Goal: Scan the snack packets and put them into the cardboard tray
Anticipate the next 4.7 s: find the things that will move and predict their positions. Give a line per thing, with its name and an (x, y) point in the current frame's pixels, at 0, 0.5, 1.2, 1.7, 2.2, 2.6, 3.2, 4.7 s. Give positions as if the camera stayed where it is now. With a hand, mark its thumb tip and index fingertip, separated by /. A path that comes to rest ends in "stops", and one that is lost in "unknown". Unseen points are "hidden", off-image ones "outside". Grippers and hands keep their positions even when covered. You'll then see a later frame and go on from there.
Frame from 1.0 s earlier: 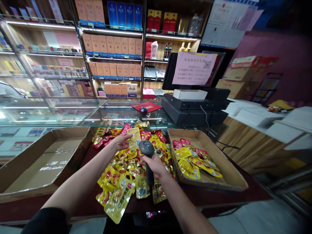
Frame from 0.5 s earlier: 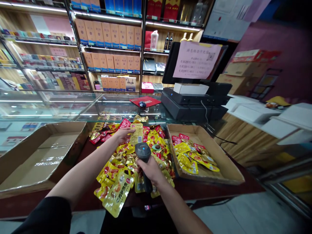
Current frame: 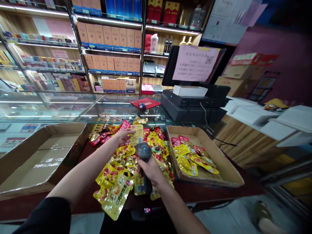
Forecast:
black handheld barcode scanner: (144, 158) (144, 157) (183, 145) (226, 156) (159, 147) (132, 156) (146, 136) (144, 148)
pale yellow snack packet: (136, 135) (136, 135) (162, 144) (200, 166) stops
small gold foil snack packet: hidden hidden hidden hidden hidden hidden (136, 141) (137, 125)
left hand: (137, 131)/(135, 130) (137, 131)/(135, 130) (156, 133)/(160, 137) (186, 136)/(190, 143) (125, 132)/(130, 135) (110, 160)/(108, 155) (137, 141)/(137, 137) (136, 127)/(134, 126)
right hand: (138, 160)/(140, 164) (137, 158)/(138, 164) (176, 144)/(174, 139) (217, 153)/(215, 148) (153, 148)/(152, 144) (126, 157)/(126, 154) (140, 137)/(140, 134) (137, 151)/(138, 153)

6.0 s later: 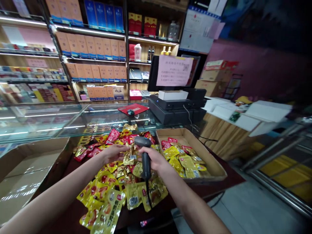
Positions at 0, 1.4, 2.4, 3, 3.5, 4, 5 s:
black handheld barcode scanner: (145, 150) (156, 147) (127, 152) (135, 150) (141, 151) (140, 153) (134, 160)
bright yellow snack packet: hidden hidden (116, 157) (123, 154) (123, 153) (126, 149) (127, 136)
right hand: (140, 151)/(138, 148) (151, 149)/(149, 145) (123, 153)/(121, 150) (131, 151)/(129, 147) (137, 153)/(136, 148) (135, 156)/(135, 153) (127, 164)/(129, 167)

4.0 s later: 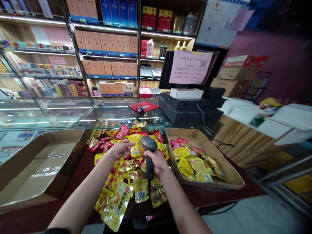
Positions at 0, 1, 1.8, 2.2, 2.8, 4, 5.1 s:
black handheld barcode scanner: (150, 151) (143, 157) (143, 156) (157, 146) (215, 157) (135, 165) (148, 146)
bright yellow snack packet: (136, 145) (137, 133) (137, 133) (141, 143) (199, 151) (203, 171) (203, 171)
large pale yellow snack packet: (117, 205) (117, 205) (117, 205) (117, 205) (117, 205) (117, 205) (131, 146)
left hand: (135, 144)/(133, 142) (137, 132)/(136, 131) (138, 134)/(136, 132) (139, 140)/(138, 139) (183, 139)/(188, 145) (116, 191)/(120, 167) (133, 142)/(134, 140)
right hand: (145, 153)/(144, 150) (137, 160)/(139, 163) (137, 160)/(138, 162) (152, 146)/(151, 143) (208, 157)/(202, 151) (131, 168)/(128, 165) (145, 147)/(143, 143)

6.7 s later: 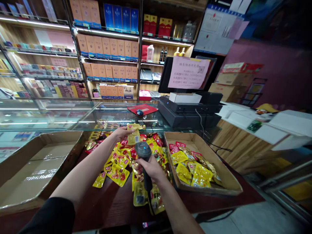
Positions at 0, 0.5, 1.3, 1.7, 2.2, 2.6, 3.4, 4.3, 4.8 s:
black handheld barcode scanner: (144, 156) (142, 156) (142, 157) (151, 153) (213, 159) (198, 159) (131, 158) (138, 155) (142, 159)
large pale yellow snack packet: (134, 134) (133, 135) (133, 136) (138, 142) (187, 157) (189, 161) (195, 171) stops
small yellow snack packet: hidden hidden hidden hidden hidden hidden (118, 160) (125, 157) (130, 138)
left hand: (136, 132)/(134, 130) (135, 132)/(134, 131) (135, 132)/(134, 132) (140, 138)/(139, 137) (183, 137)/(190, 149) (165, 135)/(168, 146) (110, 153)/(114, 158) (127, 154)/(124, 154) (132, 140)/(130, 139)
right hand: (137, 160)/(137, 161) (134, 158)/(136, 163) (134, 159)/(137, 164) (145, 156)/(145, 153) (204, 158)/(201, 152) (192, 160)/(188, 153) (126, 159)/(124, 156) (133, 160)/(132, 155) (135, 162)/(134, 158)

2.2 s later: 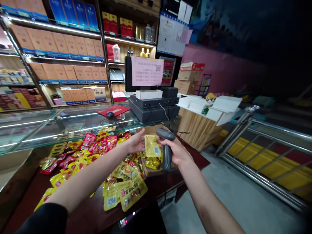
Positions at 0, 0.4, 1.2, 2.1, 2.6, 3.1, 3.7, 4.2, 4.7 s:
black handheld barcode scanner: (166, 142) (156, 145) (96, 163) (102, 158) (106, 160) (102, 163) (100, 163) (100, 163) (121, 146)
large pale yellow snack packet: (153, 146) (155, 150) (161, 157) stops
small yellow snack packet: hidden hidden (81, 169) (89, 164) (96, 143) (98, 140) (96, 141) (97, 141) (108, 146)
left hand: (144, 130)/(152, 139) (128, 131)/(134, 141) (70, 165)/(79, 168) (91, 160)/(88, 161) (97, 144)/(95, 143) (98, 140)/(96, 140) (97, 141)/(93, 142) (97, 142)/(97, 140) (105, 143)/(105, 142)
right hand: (160, 143)/(158, 139) (150, 148)/(148, 143) (90, 166)/(89, 163) (96, 164)/(96, 160) (98, 166)/(98, 162) (94, 169)/(96, 170) (93, 169)/(95, 173) (92, 169)/(94, 172) (116, 147)/(114, 143)

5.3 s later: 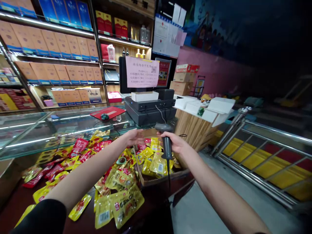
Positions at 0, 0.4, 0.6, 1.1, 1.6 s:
black handheld barcode scanner: (165, 136) (127, 152) (102, 172) (84, 191) (85, 189)
yellow snack packet with red print: (80, 207) (80, 207) (80, 207) (80, 207) (79, 195)
left hand: (143, 131)/(145, 132) (106, 149)/(108, 150) (75, 176)/(79, 176) (58, 204)/(62, 204) (67, 190)/(74, 196)
right hand: (162, 136)/(158, 134) (122, 155)/(119, 153) (96, 179)/(95, 179) (77, 200)/(77, 199) (79, 198)/(75, 196)

